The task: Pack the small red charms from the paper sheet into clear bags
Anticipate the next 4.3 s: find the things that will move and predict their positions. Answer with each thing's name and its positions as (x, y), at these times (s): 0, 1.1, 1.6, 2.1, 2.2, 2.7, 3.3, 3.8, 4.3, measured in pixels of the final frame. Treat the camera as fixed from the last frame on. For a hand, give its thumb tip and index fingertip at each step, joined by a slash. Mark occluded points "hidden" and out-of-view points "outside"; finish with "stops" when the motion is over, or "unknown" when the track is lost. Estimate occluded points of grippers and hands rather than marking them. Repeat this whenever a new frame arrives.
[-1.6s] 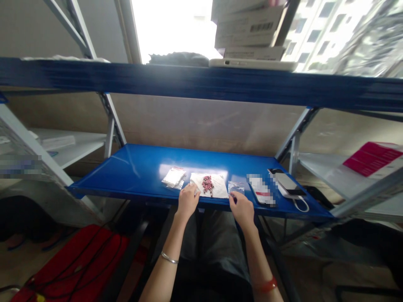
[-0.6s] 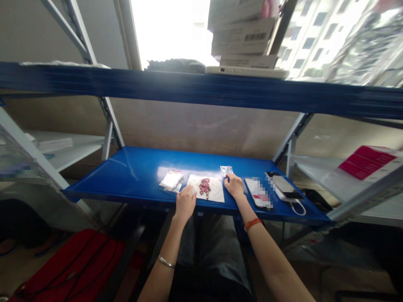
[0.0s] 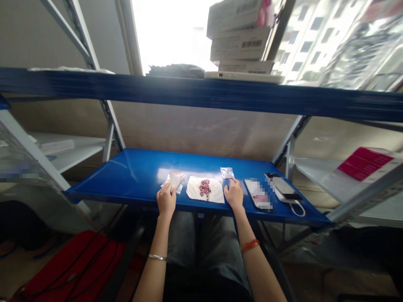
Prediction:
small clear zip bag: (173, 180) (200, 192) (204, 200) (206, 201) (206, 200) (206, 192) (207, 188) (209, 182) (205, 189)
left hand: (174, 188)/(174, 183) (192, 188)/(195, 182) (208, 198)/(209, 196) (207, 198)/(213, 196) (207, 198)/(212, 196) (203, 190)/(205, 190) (204, 189)/(207, 187) (208, 193)/(212, 190) (200, 201)/(208, 181)
right hand: (228, 185)/(229, 179) (211, 197)/(208, 197) (212, 195)/(210, 198) (210, 195)/(208, 198) (208, 195)/(207, 199) (207, 192)/(204, 197) (208, 192)/(208, 191) (208, 192)/(208, 185) (205, 199)/(204, 186)

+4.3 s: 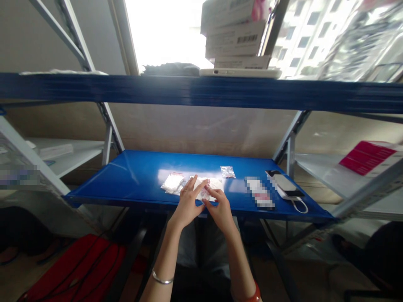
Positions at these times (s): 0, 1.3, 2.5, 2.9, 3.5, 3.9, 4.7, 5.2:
small clear zip bag: (205, 189) (200, 191) (192, 192) (194, 193) (192, 194) (193, 194) (194, 194) (195, 196)
left hand: (201, 202)/(208, 181) (207, 197)/(201, 181) (194, 188)/(189, 178) (201, 193)/(196, 183) (196, 190)/(192, 181) (196, 190)/(193, 182) (199, 191)/(197, 182) (198, 190)/(197, 182)
right hand: (206, 199)/(204, 186) (218, 190)/(219, 186) (204, 191)/(205, 192) (205, 181)/(205, 181) (203, 190)/(204, 190) (202, 189)/(203, 189) (201, 181)/(200, 181) (206, 192)/(207, 192)

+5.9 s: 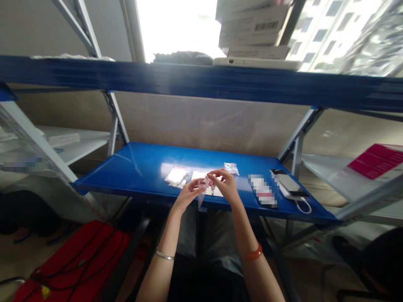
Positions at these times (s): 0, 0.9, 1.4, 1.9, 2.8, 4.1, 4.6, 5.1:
left hand: (205, 187)/(206, 179) (204, 187)/(204, 177) (202, 186)/(201, 177) stops
right hand: (209, 175)/(208, 175) (208, 185)/(208, 185) (209, 181)/(210, 181) (205, 177)/(205, 178) (206, 182)/(206, 183) (203, 186)/(203, 184) (206, 182)/(206, 181) (202, 178)/(202, 178)

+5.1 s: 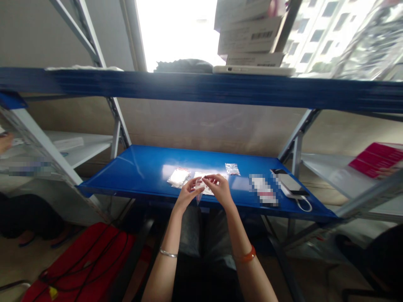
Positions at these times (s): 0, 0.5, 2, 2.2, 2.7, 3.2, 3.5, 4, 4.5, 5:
small clear zip bag: (200, 190) (201, 191) (210, 188) (209, 188) (211, 190) (210, 189) (211, 189) (209, 194) (211, 199) (216, 201)
left hand: (203, 188)/(201, 178) (200, 182)/(204, 178) (205, 181)/(203, 183) (204, 181)/(204, 183) (207, 182)/(207, 185) (210, 183)/(211, 182) (210, 183)/(212, 184) (211, 186)/(217, 185) (212, 186)/(217, 184) (214, 186)/(218, 190)
right hand: (204, 179)/(204, 179) (208, 182)/(207, 180) (218, 183)/(217, 186) (217, 184)/(215, 185) (215, 184)/(214, 186) (213, 185)/(212, 184) (214, 185)/(214, 185) (211, 189)/(210, 186) (213, 188)/(220, 198) (218, 192)/(231, 202)

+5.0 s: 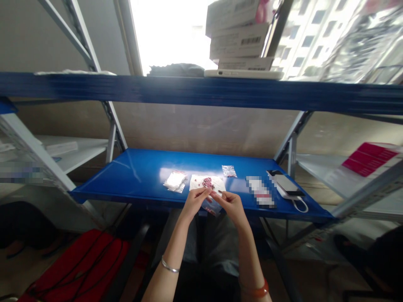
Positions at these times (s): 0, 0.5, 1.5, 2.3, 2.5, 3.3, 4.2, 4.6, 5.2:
small clear zip bag: (212, 204) (217, 198) (230, 169) stops
small clear zip bag: hidden hidden (175, 179) (176, 180) (174, 181) (204, 198) (209, 188) (207, 194) (207, 194)
left hand: (210, 189)/(215, 192) (213, 191)/(214, 189) (181, 186)/(183, 182) (173, 189)/(169, 182) (171, 188)/(169, 181) (200, 188)/(200, 194) (206, 189)/(207, 186) (211, 193)/(213, 187) (209, 191)/(213, 190)
right hand: (214, 195)/(227, 205) (223, 200)/(222, 200) (236, 174)/(237, 168) (238, 182)/(238, 177) (237, 185)/(237, 180) (213, 187)/(207, 184) (217, 190)/(215, 194) (214, 190)/(210, 194) (210, 189)/(207, 194)

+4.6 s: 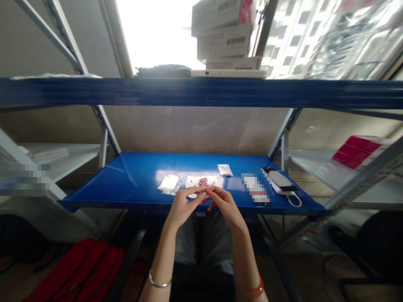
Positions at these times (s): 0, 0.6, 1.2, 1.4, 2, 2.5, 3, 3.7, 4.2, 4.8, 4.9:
small clear zip bag: (201, 195) (201, 195) (200, 193) (200, 191) (198, 187) (203, 184) (204, 182) (201, 195) (191, 191) (189, 197) (188, 197)
left hand: (205, 194)/(207, 188) (203, 191)/(207, 191) (200, 188)/(202, 188) (200, 188)/(202, 188) (194, 185)/(195, 185) (203, 189)/(205, 186) (201, 194)/(205, 175) (207, 204)/(208, 185) (195, 188)/(192, 179) (183, 185)/(193, 185) (184, 186)/(193, 186)
right hand: (208, 191)/(204, 194) (204, 189)/(202, 195) (201, 190)/(198, 195) (201, 190)/(200, 196) (199, 191)/(199, 196) (205, 188)/(205, 185) (204, 191)/(208, 184) (205, 197)/(200, 191) (211, 191)/(211, 189) (206, 193)/(206, 192) (207, 192)/(207, 191)

